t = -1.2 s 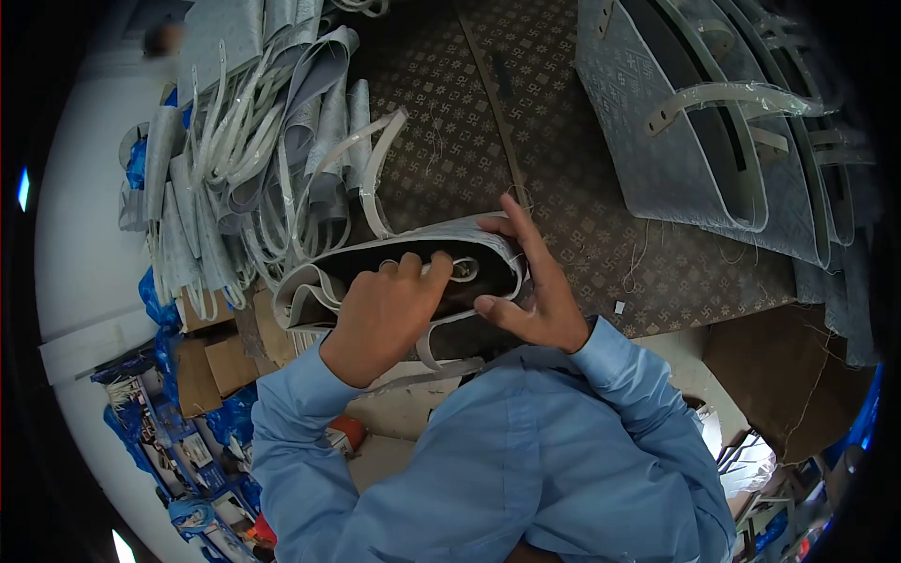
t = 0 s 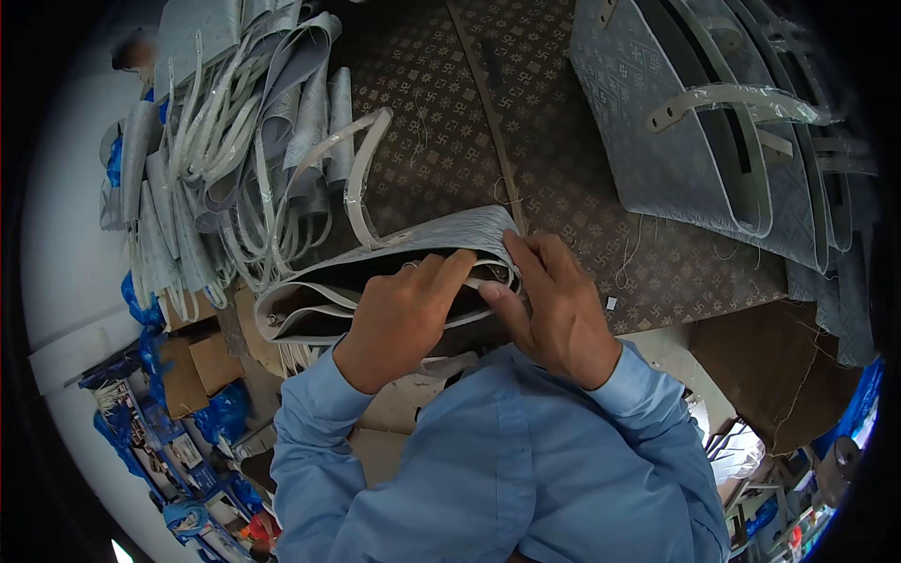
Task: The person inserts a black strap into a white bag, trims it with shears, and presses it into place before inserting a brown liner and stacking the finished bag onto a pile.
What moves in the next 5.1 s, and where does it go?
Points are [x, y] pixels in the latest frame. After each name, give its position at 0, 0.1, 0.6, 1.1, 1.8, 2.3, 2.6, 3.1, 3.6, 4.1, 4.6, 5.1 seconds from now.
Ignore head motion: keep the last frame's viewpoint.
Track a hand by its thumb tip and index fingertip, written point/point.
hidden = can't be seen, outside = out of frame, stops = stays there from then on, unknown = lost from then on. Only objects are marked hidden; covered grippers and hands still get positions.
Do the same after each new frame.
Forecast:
white patterned tote bag: [394, 270] [390, 271] [381, 268] [371, 279] [369, 325] [368, 322] [366, 322] [445, 283] [419, 321] [403, 332] [404, 335] [419, 334]
brown liner with cream trim: [352, 300] [348, 300] [348, 299] [343, 306] [356, 306] [351, 301] [354, 306] [433, 251] [412, 296] [397, 313] [398, 316] [414, 326]
left hand: [450, 289]/[464, 252] [451, 288]/[464, 252] [454, 283]/[464, 246] [461, 283]/[466, 248] [525, 306]/[510, 302] [514, 318]/[501, 321] [517, 325]/[497, 331] [310, 344]/[281, 318] [307, 316]/[312, 290] [382, 334]/[406, 315] [392, 360]/[395, 336] [418, 362]/[398, 347]
right hand: [486, 295]/[512, 233] [489, 288]/[512, 243] [501, 274]/[508, 240] [495, 270]/[523, 283] [531, 287]/[541, 282] [470, 286]/[542, 321] [467, 285]/[532, 312] [595, 293]/[601, 265] [581, 272]/[594, 261] [449, 354]/[430, 325] [465, 348]/[420, 331] [517, 368]/[508, 337]

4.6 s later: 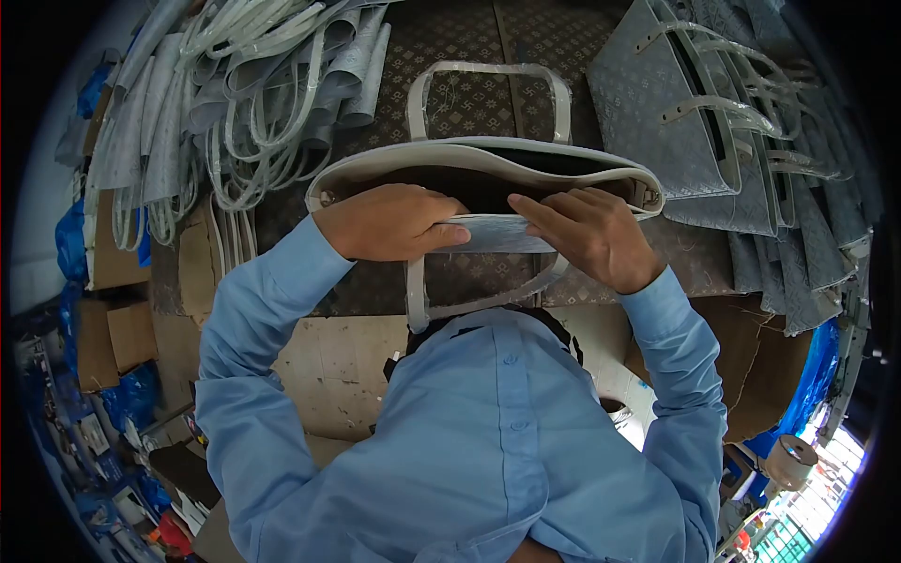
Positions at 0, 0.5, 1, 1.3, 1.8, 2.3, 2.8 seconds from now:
white patterned tote bag: [486, 211] [511, 204] [519, 201] [513, 194] [502, 203] [474, 207] [477, 196]
brown liner with cream trim: [486, 189] [509, 194] [516, 190] [511, 185] [499, 197] [470, 198] [475, 189]
left hand: [467, 236]/[454, 227] [491, 245]/[469, 228] [540, 245]/[511, 224] [558, 244]/[551, 219] [477, 243]/[467, 225] [426, 240]/[426, 221] [468, 244]/[464, 232]
right hand: [548, 228]/[521, 195] [603, 242]/[604, 206] [608, 251]/[614, 230] [607, 248]/[607, 224] [590, 248]/[603, 231] [529, 251]/[532, 231] [496, 250]/[510, 236]

